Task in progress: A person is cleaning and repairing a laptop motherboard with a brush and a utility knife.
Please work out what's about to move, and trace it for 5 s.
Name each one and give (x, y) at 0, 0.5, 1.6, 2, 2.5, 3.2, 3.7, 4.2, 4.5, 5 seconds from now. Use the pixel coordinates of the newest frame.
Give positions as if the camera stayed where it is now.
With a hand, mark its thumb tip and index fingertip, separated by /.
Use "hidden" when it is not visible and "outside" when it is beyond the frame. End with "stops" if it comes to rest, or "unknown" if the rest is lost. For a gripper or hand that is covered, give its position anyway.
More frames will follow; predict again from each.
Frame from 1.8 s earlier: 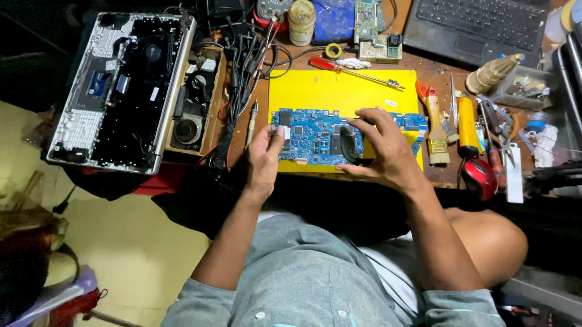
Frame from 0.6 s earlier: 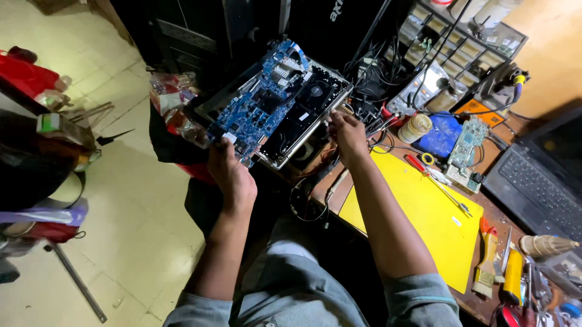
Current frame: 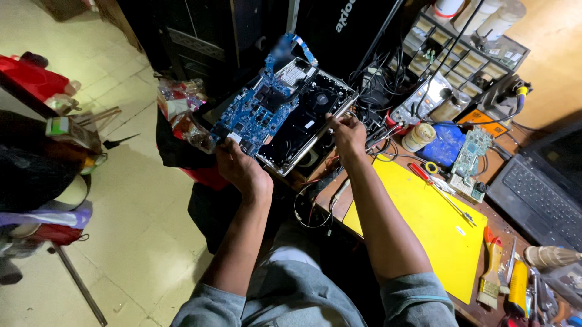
blue laptop motherboard: (264, 103) (261, 100) (395, 195) (410, 205) (414, 201) (432, 197) (425, 229) stops
open silver laptop chassis: (298, 116) (298, 116) (422, 230) (431, 240) (436, 232) stops
black laptop cooling fan: (320, 100) (327, 97) (433, 249) (441, 261) stops
left hand: (231, 135)/(231, 132) (228, 134)/(232, 136) (353, 175)/(350, 177) (371, 179)/(368, 182) (371, 178)/(370, 179) (384, 174)/(384, 172) (373, 196)/(373, 196) (375, 188)/(376, 188) (381, 188)/(382, 186) (380, 188)/(381, 184)
right hand: (327, 115)/(334, 122) (333, 115)/(336, 121) (410, 256)/(413, 262) (415, 267)/(411, 275) (422, 281)/(412, 290) (497, 262)/(500, 254) (495, 262)/(510, 258) (503, 261)/(507, 255) (500, 261)/(500, 254) (518, 268)/(500, 255)

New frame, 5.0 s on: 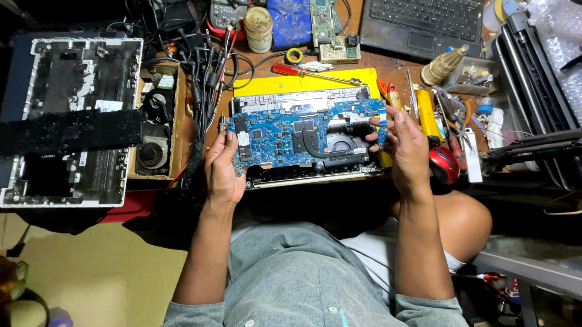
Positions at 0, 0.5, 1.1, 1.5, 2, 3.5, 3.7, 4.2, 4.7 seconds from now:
blue laptop motherboard: (305, 134) (302, 134) (298, 132) (285, 119) (279, 123) (300, 141) (303, 147) stops
black laptop cooling fan: (341, 149) (341, 149) (341, 149) (341, 153) (347, 158) (400, 149) stops
left hand: (234, 131)/(236, 124) (230, 134)/(232, 126) (225, 135)/(229, 128) (210, 129)/(211, 126) (207, 131)/(208, 127) (228, 134)/(232, 128) (230, 142)/(235, 136) (234, 139)/(240, 134) (240, 147)/(248, 137)
right hand: (400, 114)/(385, 107) (397, 117)/(384, 110) (391, 125)/(387, 118) (330, 162)/(362, 132) (329, 171)/(363, 132) (410, 156)/(422, 153) (409, 158)/(421, 153) (410, 160)/(420, 153) (405, 161)/(416, 156)

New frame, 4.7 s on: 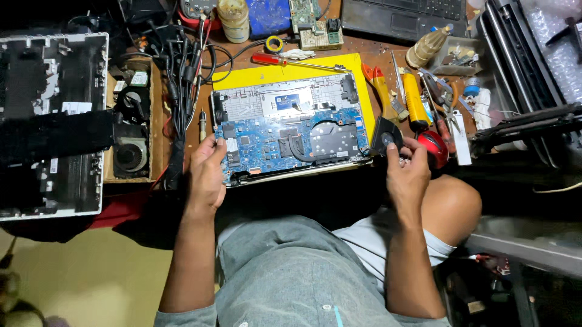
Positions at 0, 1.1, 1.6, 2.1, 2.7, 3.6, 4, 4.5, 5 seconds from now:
blue laptop motherboard: (291, 141) (276, 137) (274, 137) (275, 139) (282, 143) stops
left hand: (222, 142)/(230, 131) (215, 174)/(219, 165) (250, 184)/(242, 181) (234, 180)/(232, 181) (226, 172)/(229, 170) (230, 161)/(233, 164) (227, 164)/(231, 160) (229, 157)/(229, 162) (230, 158)/(229, 166)
right hand: (393, 145)/(405, 140) (288, 171)/(270, 120) (285, 171)/(268, 123) (280, 174)/(270, 129) (236, 174)/(232, 160) (237, 170)/(236, 159) (237, 171)/(235, 161) (243, 168)/(243, 158) (400, 94)/(397, 90)

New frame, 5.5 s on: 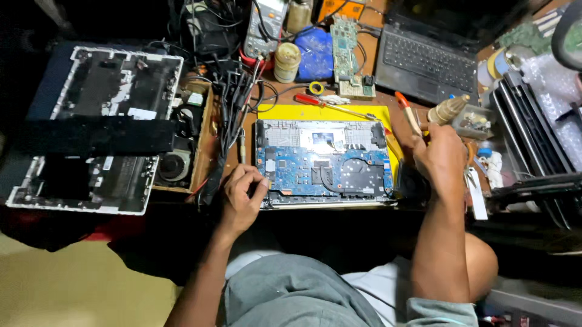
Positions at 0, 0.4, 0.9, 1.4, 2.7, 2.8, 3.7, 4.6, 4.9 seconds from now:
brush with orange-tipped wooden handle: (409, 116) (349, 58) outside outside (326, 198) (324, 198) (305, 208) (305, 199) (307, 201)
left hand: (266, 179)/(263, 186) (270, 185)/(268, 189) (274, 180)/(265, 199) (304, 81)/(301, 76) (273, 206)/(271, 201) (266, 198)/(268, 193) (264, 196)/(268, 197) stops
right hand: (413, 138)/(422, 132) (332, 57)/(336, 50) outside outside (301, 197)/(308, 182) (299, 197)/(305, 183) (282, 207)/(289, 196) (285, 191)/(294, 184) (283, 197)/(291, 189)

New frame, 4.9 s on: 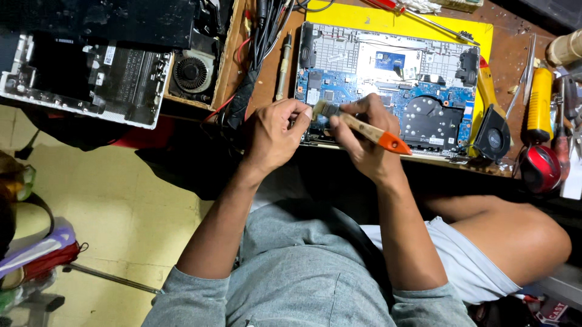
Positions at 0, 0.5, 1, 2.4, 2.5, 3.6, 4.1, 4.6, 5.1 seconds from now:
brush with orange-tipped wooden handle: (361, 127) (360, 127) (361, 128) (353, 138) (356, 129) (355, 123) (378, 117) stops
right hand: (332, 117)/(343, 109) (335, 116)/(349, 109) (335, 118)/(350, 110) (325, 128)/(337, 118) (332, 121)/(341, 111) (334, 112)/(343, 104) (358, 97)/(366, 84) stops

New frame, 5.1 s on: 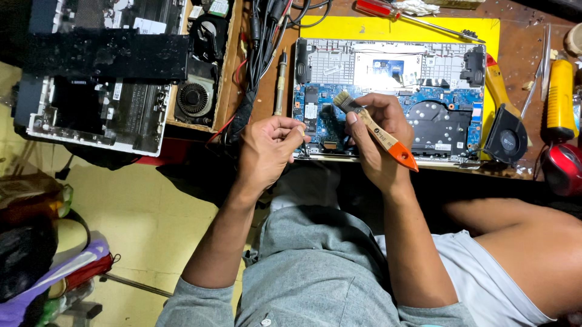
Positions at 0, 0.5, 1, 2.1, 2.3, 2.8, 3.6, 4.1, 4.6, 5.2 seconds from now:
brush with orange-tipped wooden handle: (376, 130) (378, 129) (377, 126) (518, 67) stops
yellow utility knife: (560, 98) (560, 98) (560, 98) (570, 73) (565, 73) (493, 84) (349, 136) (349, 147) (357, 149) (363, 170)
left hand: (300, 132)/(304, 123) (304, 134)/(312, 120) (304, 135)/(309, 119) (314, 132)/(314, 126) (316, 129)/(312, 123) (344, 122)/(348, 116) (316, 141)/(315, 133) (292, 138)/(294, 133) (301, 138)/(301, 134) (308, 132)/(308, 129)
right hand: (352, 114)/(358, 101) (356, 114)/(364, 102) (359, 115)/(366, 98) (549, 91)/outside (546, 88)/(574, 83) (493, 81)/(487, 68) (361, 160)/(353, 118) (360, 158)/(350, 136) (362, 166)/(383, 128) (337, 165)/(359, 133)

